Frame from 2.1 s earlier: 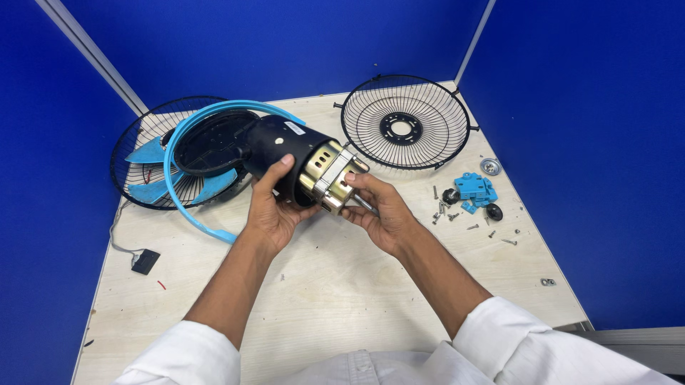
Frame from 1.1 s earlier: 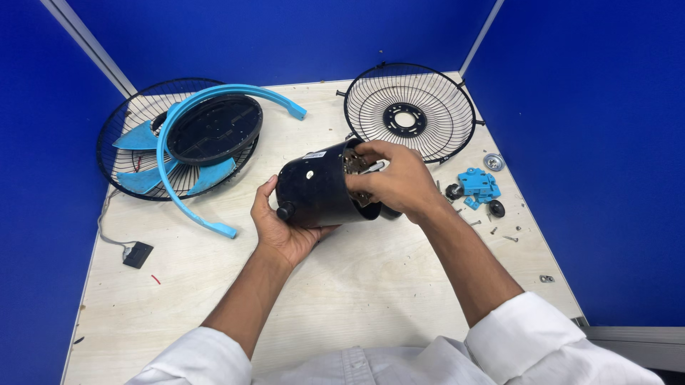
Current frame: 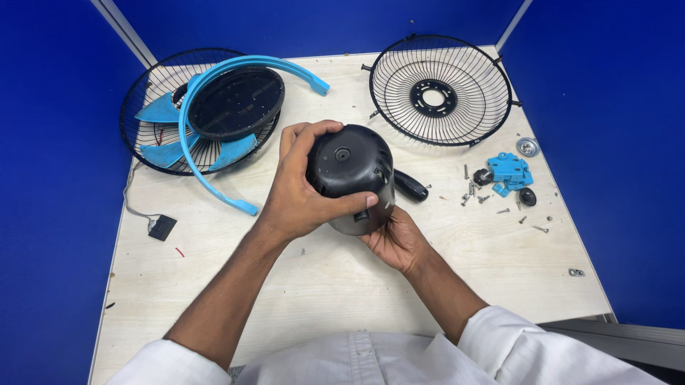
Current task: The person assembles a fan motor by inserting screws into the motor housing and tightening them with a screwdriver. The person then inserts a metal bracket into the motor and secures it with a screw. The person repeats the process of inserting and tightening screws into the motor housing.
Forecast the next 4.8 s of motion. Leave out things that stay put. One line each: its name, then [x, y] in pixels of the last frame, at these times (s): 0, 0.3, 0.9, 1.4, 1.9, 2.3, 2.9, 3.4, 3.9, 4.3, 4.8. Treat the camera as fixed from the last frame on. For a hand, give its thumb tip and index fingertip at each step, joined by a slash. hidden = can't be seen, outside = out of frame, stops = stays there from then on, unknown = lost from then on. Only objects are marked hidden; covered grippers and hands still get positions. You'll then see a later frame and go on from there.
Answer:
black plastic motor housing: [351, 174] [357, 182] [361, 184] [352, 186] [351, 187] [354, 187] [355, 187] [355, 186] [353, 184] [348, 185] [347, 186]
left hand: [370, 201]/[337, 128] [372, 212]/[350, 137] [374, 219]/[366, 147] [362, 225]/[365, 152] [362, 225]/[363, 155] [364, 224]/[364, 154] [365, 225]/[366, 155] [366, 225]/[367, 155] [364, 226]/[365, 152] [360, 225]/[361, 151] [357, 226]/[357, 151]
right hand: [374, 199]/[357, 197] [385, 199]/[358, 199] [397, 187]/[355, 192] [387, 195]/[358, 189] [387, 195]/[354, 192] [387, 194]/[352, 193] [388, 195]/[354, 193] [388, 194]/[355, 192] [389, 192]/[362, 196] [439, 180]/[438, 173] [439, 180]/[431, 174]

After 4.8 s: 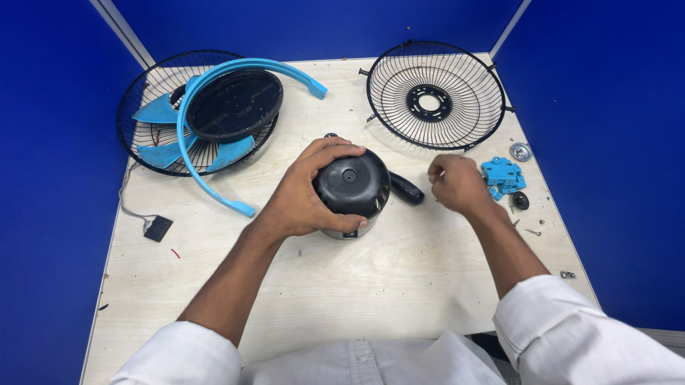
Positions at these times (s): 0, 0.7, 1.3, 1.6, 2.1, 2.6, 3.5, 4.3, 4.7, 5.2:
black plastic motor housing: [351, 189] [343, 200] [343, 200] [342, 200] [344, 199] [346, 194] [342, 197] stops
black-handled screwdriver: [405, 187] [405, 187] [405, 187] [405, 187] [405, 187] [405, 187] [414, 10] [383, 7] [382, 9] [336, 17]
right hand: [440, 184]/[432, 178] [346, 172]/[337, 168] [349, 171]/[346, 172] [338, 178]/[349, 171] [347, 167]/[347, 166] [384, 180]/[385, 150] outside outside outside outside

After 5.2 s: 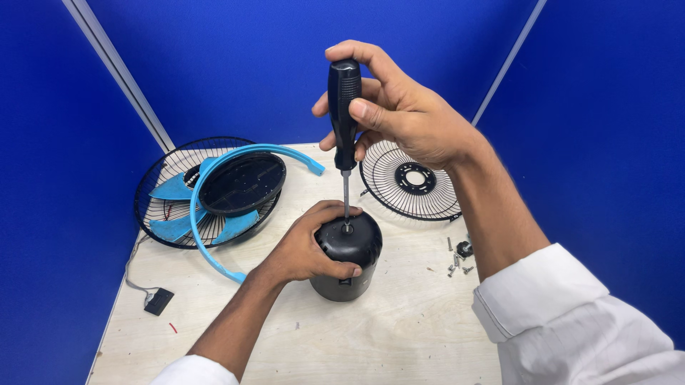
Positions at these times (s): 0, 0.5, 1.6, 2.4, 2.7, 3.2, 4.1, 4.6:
black-handled screwdriver: [345, 123] [351, 119] [358, 123] [349, 127] [365, 130] [355, 137] [351, 131] [350, 136]
right hand: [350, 105]/[330, 48] [338, 112]/[344, 52] [348, 114]/[349, 56] [324, 126]/[331, 72] [366, 124]/[352, 65] [328, 151]/[330, 89] [324, 130]/[326, 73] [337, 146]/[314, 77]

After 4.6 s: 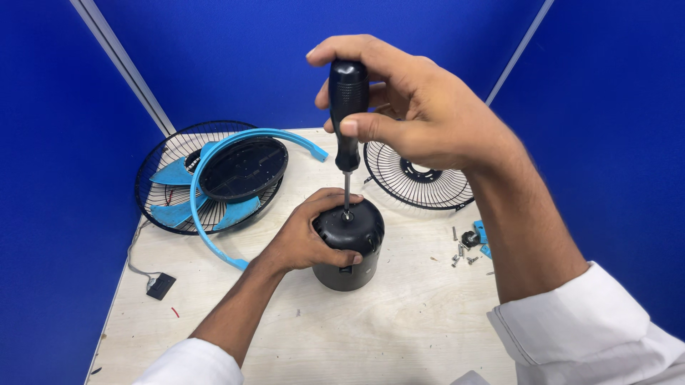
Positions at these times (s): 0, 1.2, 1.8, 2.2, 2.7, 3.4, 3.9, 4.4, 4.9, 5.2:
black plastic motor housing: [347, 244] [351, 242] [347, 240] [348, 240] [348, 238] [350, 237] [344, 244] [340, 246] [342, 239] [332, 230]
black-handled screwdriver: [348, 122] [342, 114] [359, 110] [357, 108] [430, 96] [394, 235] stops
left hand: [357, 266]/[362, 204] [361, 264]/[366, 202] [357, 261]/[361, 199] [359, 259]/[361, 197] [360, 255]/[358, 196] [362, 256]/[359, 195] [360, 260]/[359, 201] [358, 264]/[356, 209] [353, 259]/[351, 195] [341, 244]/[333, 186]
right hand: [334, 132]/[309, 55] [321, 120]/[316, 41] [336, 115]/[345, 16] [347, 105]/[354, 20] [421, 79]/[464, 16] [385, 245]/[392, 228] [344, 209]/[344, 193] [349, 212]/[341, 209] [441, 203]/[444, 198] [501, 247]/[504, 242]

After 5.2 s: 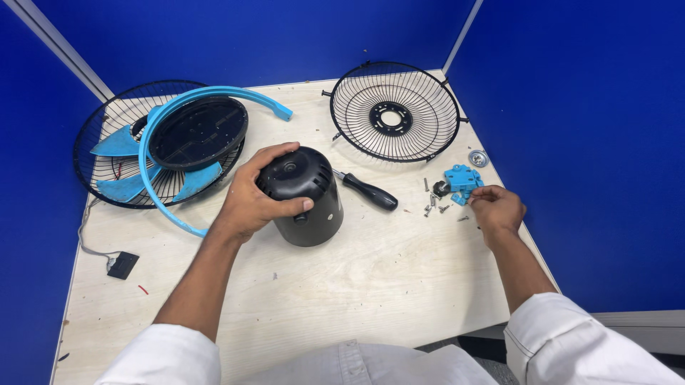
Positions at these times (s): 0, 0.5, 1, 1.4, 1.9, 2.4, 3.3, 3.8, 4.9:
black plastic motor housing: [302, 196] [291, 186] [292, 182] [293, 183] [300, 184] [300, 185] [272, 180] [261, 181] [47, 222]
brass-coloured fan motor: hidden [321, 229] [324, 227] [325, 229] [327, 232] [329, 235] [315, 204] [305, 203] [260, 205]
left hand: [312, 209]/[299, 149] [295, 193]/[278, 141] [292, 183]/[274, 134] [294, 178]/[276, 134] [298, 179]/[279, 136] [304, 183]/[285, 135] [245, 157]/[228, 148] [230, 160]/[209, 153] outside/[21, 253]
right hand: [473, 201]/[476, 196] [391, 203]/[390, 195] [320, 239]/[328, 221] [310, 238]/[318, 234] [316, 230]/[316, 229] [500, 221]/[502, 215] [512, 233]/[509, 224] [463, 210]/[466, 192] [278, 203]/[272, 192]

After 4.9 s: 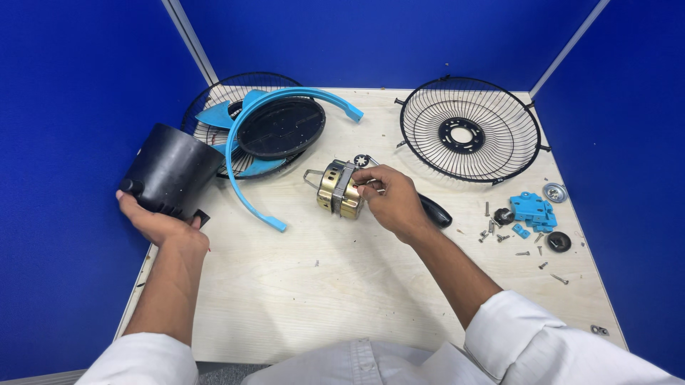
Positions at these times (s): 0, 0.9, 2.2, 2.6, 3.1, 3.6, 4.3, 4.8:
brass-coloured fan motor: [340, 189] [345, 190] [386, 175] [389, 178] stops
left hand: [124, 191]/[144, 196] [249, 195]/[218, 158] [395, 207]/[374, 157] [394, 209]/[379, 159] stops
right hand: [358, 190]/[353, 179] [370, 189]/[370, 178] [437, 173]/[433, 167] [412, 151]/[406, 146] [404, 145]/[396, 142] [403, 144]/[394, 144] [405, 151]/[403, 149] [407, 150]/[406, 151]

